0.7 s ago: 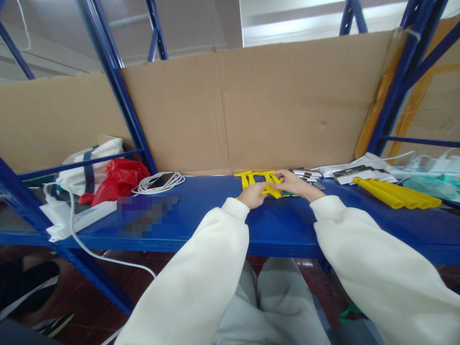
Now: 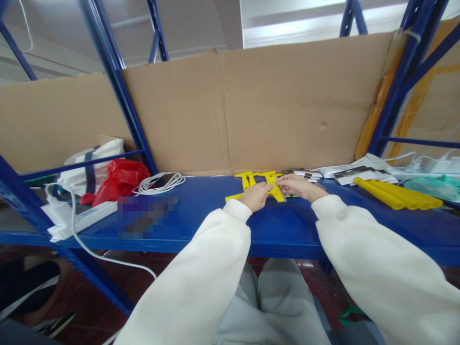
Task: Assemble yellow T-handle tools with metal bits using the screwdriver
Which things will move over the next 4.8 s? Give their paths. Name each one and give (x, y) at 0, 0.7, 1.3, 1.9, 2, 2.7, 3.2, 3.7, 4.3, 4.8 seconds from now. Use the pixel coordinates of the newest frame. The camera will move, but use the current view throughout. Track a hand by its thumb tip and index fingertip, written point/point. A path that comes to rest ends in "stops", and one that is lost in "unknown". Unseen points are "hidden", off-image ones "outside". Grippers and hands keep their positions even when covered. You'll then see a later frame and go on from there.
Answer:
right hand: (272, 184)/(277, 184) (313, 184)/(307, 183) unknown

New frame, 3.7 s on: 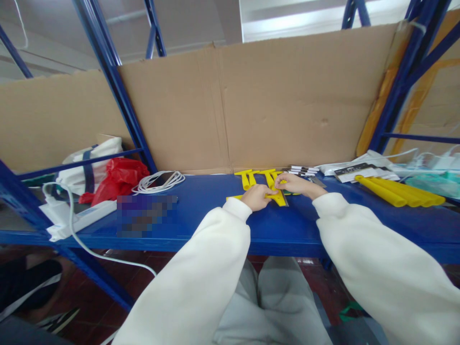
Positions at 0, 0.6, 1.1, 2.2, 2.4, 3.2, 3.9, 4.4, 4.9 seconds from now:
yellow T-handle scraper: (266, 196) (265, 195) (264, 195) (263, 195) (262, 195) (263, 194) (263, 187) (257, 185) (246, 179)
left hand: (269, 198)/(277, 193) (268, 195)/(277, 192) (268, 194)/(278, 192) (270, 196)/(280, 194) (270, 196)/(280, 195) (270, 195)/(279, 196) (264, 189)/(273, 180) (260, 184)/(267, 175) (253, 161)/(250, 168)
right hand: (277, 187)/(277, 188) (276, 184)/(275, 185) (274, 183)/(273, 183) (278, 183)/(277, 186) (278, 184)/(277, 187) (277, 183)/(275, 182) (267, 186)/(275, 188) (286, 170)/(287, 175) (312, 181)/(309, 183)

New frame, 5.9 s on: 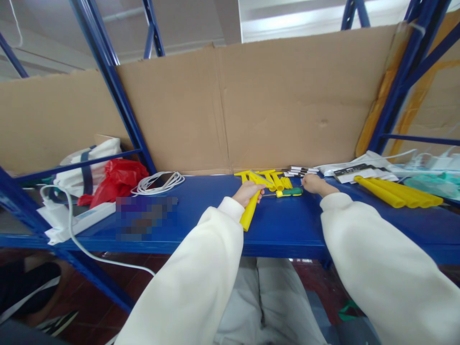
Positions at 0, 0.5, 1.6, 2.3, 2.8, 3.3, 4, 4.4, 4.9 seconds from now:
green and yellow screwdriver: (285, 193) (285, 193) (285, 193) (285, 193) (285, 193) (285, 193) (285, 193) (281, 187) (285, 171)
right hand: (303, 184)/(298, 186) (305, 185)/(301, 189) (305, 188)/(301, 192) (270, 182)/(275, 180) (266, 186)/(271, 182) (266, 184)/(272, 185) (285, 191)/(286, 185) (285, 189)/(287, 185) (289, 157)/(296, 162)

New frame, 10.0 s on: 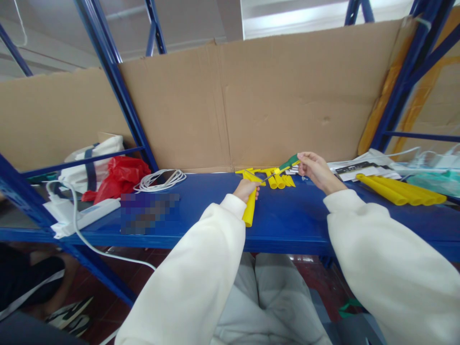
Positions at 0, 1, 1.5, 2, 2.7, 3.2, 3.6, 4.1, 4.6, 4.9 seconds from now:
green and yellow screwdriver: (283, 168) (283, 168) (283, 167) (283, 170) (283, 170) (283, 177) (276, 184) (279, 189) stops
right hand: (293, 153)/(299, 158) (294, 153)/(297, 157) (293, 154)/(299, 161) (292, 152)/(299, 164) (290, 153)/(296, 163) (287, 164)/(293, 168) (279, 178)/(289, 182) (289, 193)/(295, 188) (313, 182)/(307, 179) (312, 183)/(304, 179)

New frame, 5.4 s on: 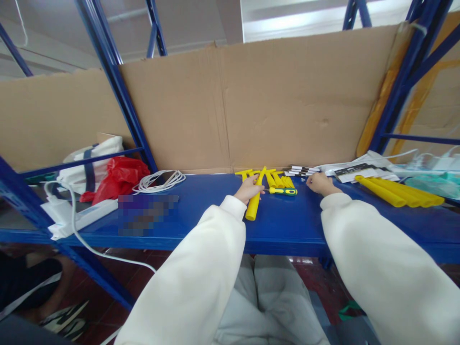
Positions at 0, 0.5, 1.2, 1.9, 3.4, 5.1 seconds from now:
yellow T-handle scraper: (255, 196) (256, 195) (262, 187) (263, 186) (264, 187) (259, 192)
left hand: (264, 188)/(263, 175) (262, 192)/(270, 180) (263, 191)/(273, 181) (263, 190)/(273, 181) (265, 198)/(277, 180) (267, 187)/(265, 172)
right hand: (309, 183)/(304, 185) (295, 178)/(293, 181) (279, 183)/(278, 183) (275, 181)/(276, 182) (278, 180)/(278, 182) (303, 184)/(304, 185)

